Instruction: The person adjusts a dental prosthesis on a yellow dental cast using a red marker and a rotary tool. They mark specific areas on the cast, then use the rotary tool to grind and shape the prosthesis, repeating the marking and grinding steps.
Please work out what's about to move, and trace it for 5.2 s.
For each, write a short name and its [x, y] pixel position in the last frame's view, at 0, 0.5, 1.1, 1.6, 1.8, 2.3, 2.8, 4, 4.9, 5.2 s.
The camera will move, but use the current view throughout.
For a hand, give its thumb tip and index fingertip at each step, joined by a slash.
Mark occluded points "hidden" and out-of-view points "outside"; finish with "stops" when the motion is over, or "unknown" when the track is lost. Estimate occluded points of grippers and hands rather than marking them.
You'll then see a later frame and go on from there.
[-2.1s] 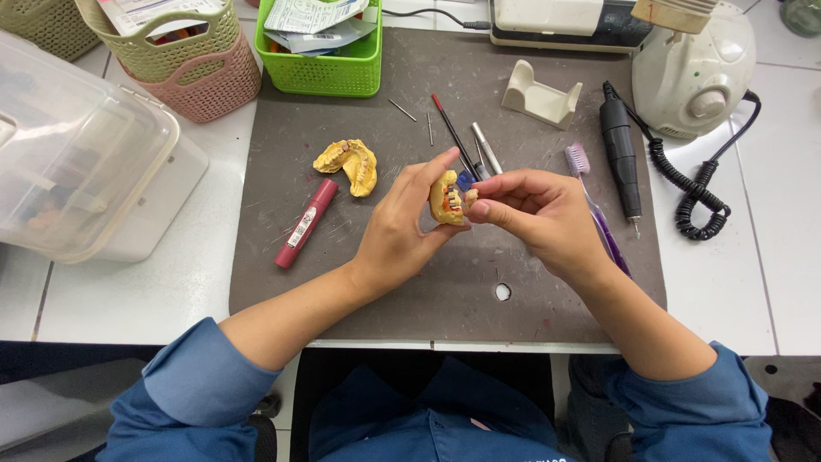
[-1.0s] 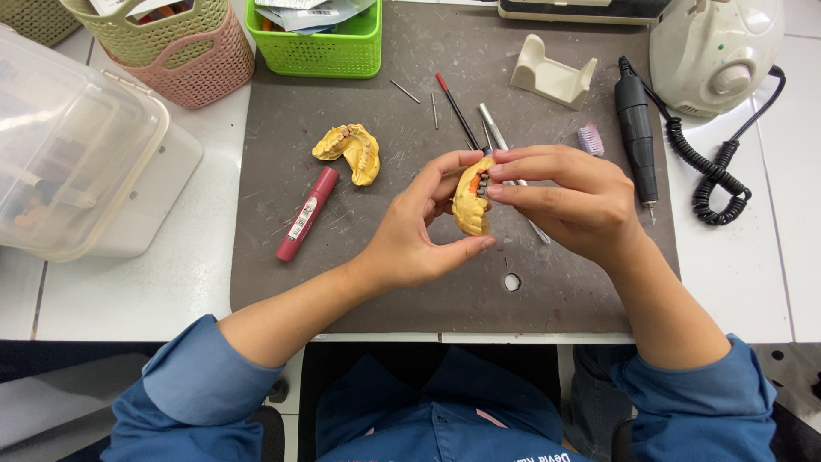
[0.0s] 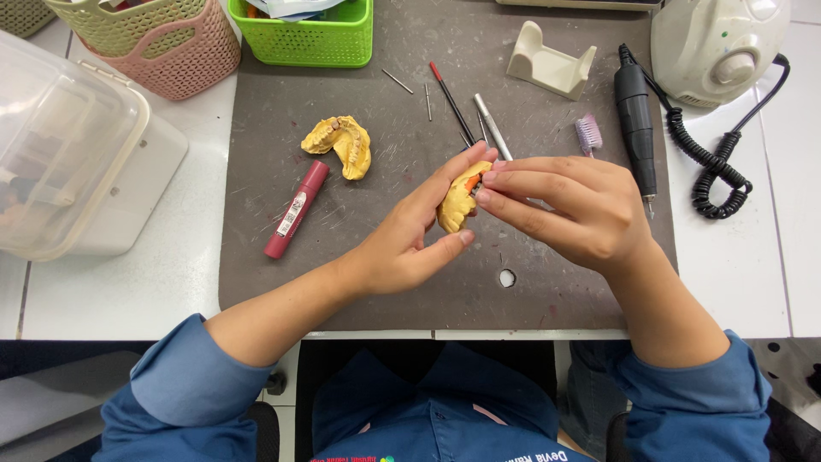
small yellow partial dental cast: [462, 198] [457, 206] [460, 208] [454, 232] [453, 240] [474, 209] [471, 211] [463, 190] [449, 198] [443, 207]
small tooth-colored dental prosthesis: hidden hidden hidden [474, 237] [475, 242] [479, 222] [474, 223] [473, 171] [458, 196] [453, 203]
left hand: [470, 238]/[481, 143] [471, 234]/[472, 160] [474, 232]/[477, 162] [452, 258]/[457, 192] [465, 260]/[455, 211] [469, 232]/[478, 176] [460, 213]/[476, 176] [455, 194]/[470, 149] [452, 189]/[463, 159] [448, 181]/[449, 173]
right hand: [505, 212]/[486, 195] [493, 217]/[479, 208] [489, 214]/[475, 200] [480, 240]/[477, 203] [479, 242]/[475, 212] [490, 213]/[498, 185] [479, 220]/[491, 187] [489, 183]/[486, 173] [467, 196]/[468, 176] [486, 178]/[484, 143]

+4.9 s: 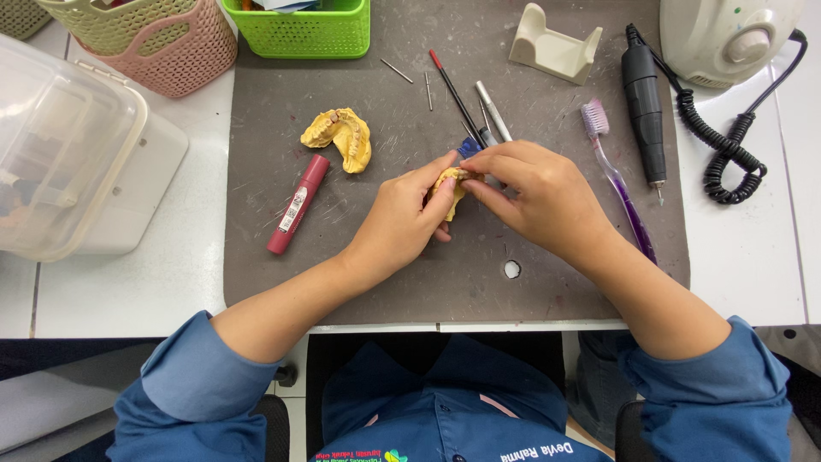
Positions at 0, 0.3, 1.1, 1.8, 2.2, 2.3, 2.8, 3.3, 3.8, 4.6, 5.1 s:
small yellow partial dental cast: [452, 190] [446, 199] [417, 184] [449, 159] [439, 166] [444, 168] [442, 168] [445, 166] stops
small tooth-colored dental prosthesis: [461, 187] [457, 195] [406, 197] [426, 190] [437, 186] hidden hidden hidden hidden hidden hidden
small blue articulating paper: [468, 148] [468, 148] [469, 146] [493, 139] [457, 175] [461, 168] [457, 170] [455, 170] [455, 174] [452, 177] [456, 181]
left hand: [454, 181]/[465, 150] [450, 172]/[451, 165] [415, 221]/[404, 198] [439, 180]/[433, 173] [441, 198]/[434, 184] [439, 197]/[434, 185] [435, 197]/[426, 191] [443, 193]/[434, 189] [445, 195]/[437, 190] [452, 197]/[440, 193] [452, 198]/[441, 193]
right hand: [470, 188]/[471, 167] [489, 169]/[486, 133] [470, 136]/[474, 131] [487, 143]/[503, 118] [463, 181]/[459, 165] [468, 176]/[465, 159] [466, 177]/[463, 160] [465, 174]/[466, 161] [465, 179]/[465, 166] [461, 185]/[461, 170] [470, 195]/[466, 174]

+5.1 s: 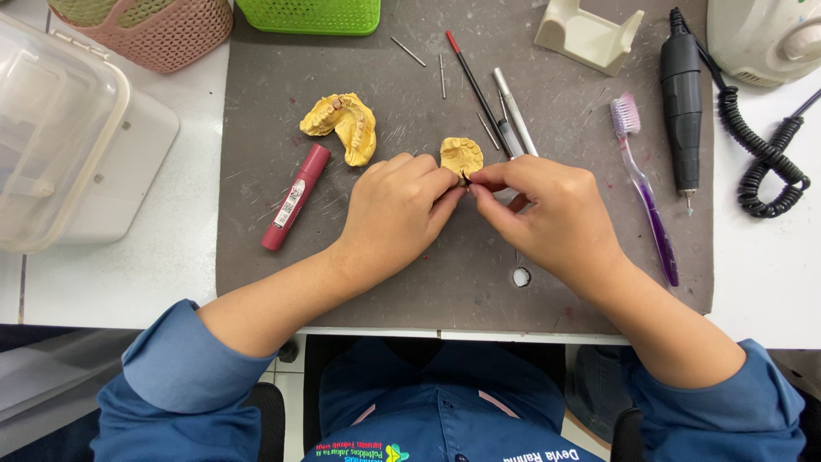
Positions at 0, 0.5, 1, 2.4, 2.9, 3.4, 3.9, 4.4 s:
small blue articulating paper: [467, 182] [467, 181] [481, 201] [468, 173] stops
right hand: [481, 193]/[479, 170] [477, 193]/[479, 179] [489, 216]/[496, 208] [478, 185]/[480, 174] [479, 188]/[481, 176] [482, 184]/[486, 176] [480, 185]/[484, 176] [478, 190]/[482, 179]

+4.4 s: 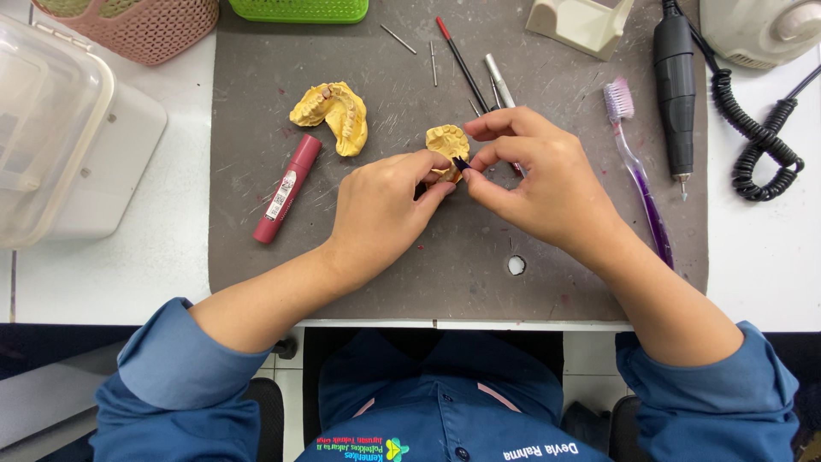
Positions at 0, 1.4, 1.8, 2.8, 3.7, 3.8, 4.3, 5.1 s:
left hand: [451, 188]/[446, 169] [455, 184]/[442, 175] [456, 185]/[441, 176] [457, 183]/[435, 183] [447, 186]/[433, 187] [448, 188]/[433, 189] [450, 187]/[437, 188] [442, 180]/[428, 176]
right hand: [472, 179]/[475, 168] [476, 172]/[477, 164] [477, 172]/[477, 164] [467, 180]/[468, 167] [460, 184]/[473, 178] [463, 187]/[473, 178] [477, 191]/[489, 181] [477, 180]/[479, 172]

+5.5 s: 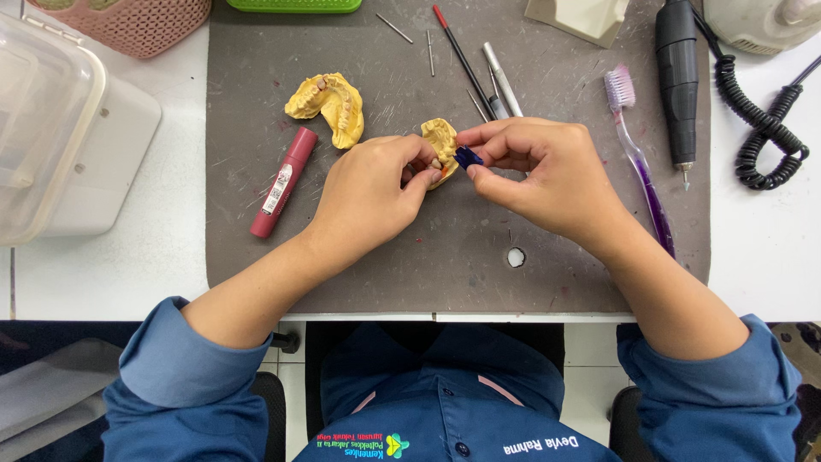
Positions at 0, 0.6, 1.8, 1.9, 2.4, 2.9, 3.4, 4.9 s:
small yellow partial dental cast: [440, 146] [461, 129] stops
small tooth-colored dental prosthesis: [435, 164] [439, 163] [468, 175] [472, 180] [470, 177] [487, 164] [503, 188] [500, 215]
black corded rotary handpiece: [677, 77] [677, 77] outside outside outside outside [809, 196] [643, 309]
left hand: [436, 175]/[427, 168] [435, 167]/[443, 150] [456, 186]/[464, 171] [461, 191]/[469, 178] [459, 189]/[469, 169] [482, 178]/[498, 156] [496, 198]/[514, 182] [494, 214]/[512, 198]
right hand: [476, 172]/[477, 169] [474, 161]/[477, 151] outside outside outside outside [670, 142]/[727, 121] [521, 234]/[547, 218]

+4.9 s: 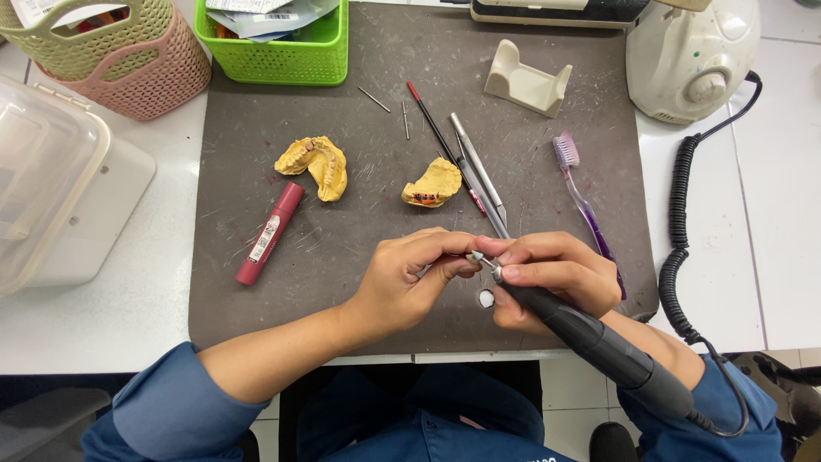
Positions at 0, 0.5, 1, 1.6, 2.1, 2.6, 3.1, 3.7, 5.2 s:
black corded rotary handpiece: [597, 344] [596, 346] [594, 346] [593, 345] [588, 341] [586, 347] [588, 346] [605, 330] [586, 338]
left hand: [466, 260]/[481, 245] [466, 259]/[486, 243] [465, 257]/[484, 243] [462, 260]/[480, 242] [460, 255]/[475, 243] [460, 258]/[475, 243] [461, 258]/[477, 244] [462, 258]/[465, 246] [458, 251]/[457, 236]

